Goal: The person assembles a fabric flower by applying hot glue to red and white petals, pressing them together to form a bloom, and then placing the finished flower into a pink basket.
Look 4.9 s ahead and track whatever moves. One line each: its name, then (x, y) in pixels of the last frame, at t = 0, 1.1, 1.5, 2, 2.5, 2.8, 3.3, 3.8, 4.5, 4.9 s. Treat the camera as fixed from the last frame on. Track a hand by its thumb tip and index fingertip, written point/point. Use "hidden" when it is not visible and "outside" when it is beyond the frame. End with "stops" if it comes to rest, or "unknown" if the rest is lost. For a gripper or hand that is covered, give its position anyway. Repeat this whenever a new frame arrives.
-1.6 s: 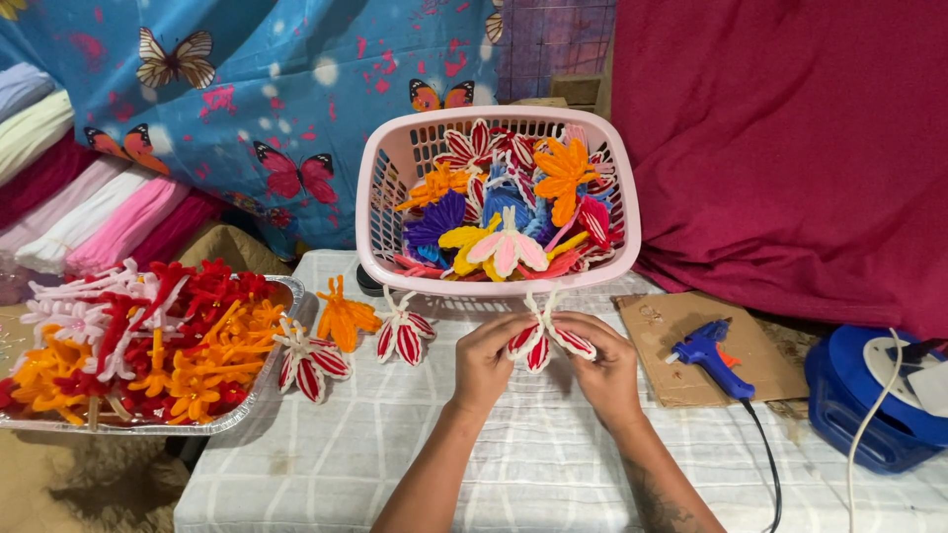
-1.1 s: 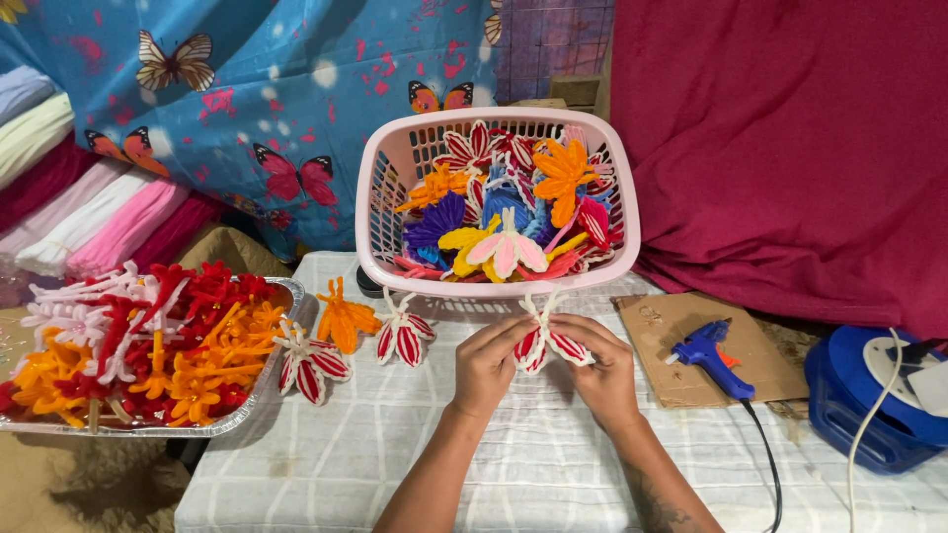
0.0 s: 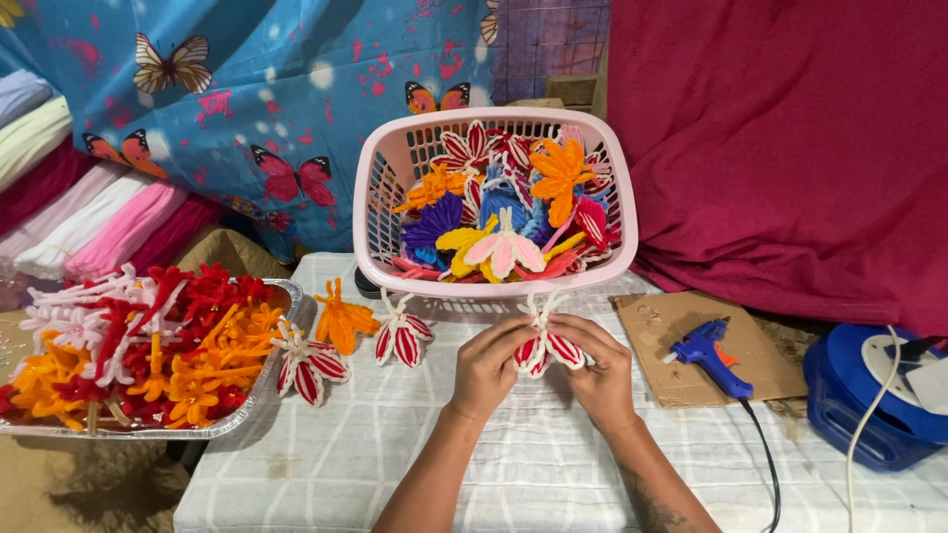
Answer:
left hand: (512, 339)/(541, 332) (513, 337)/(541, 328) (530, 332)/(536, 323) stops

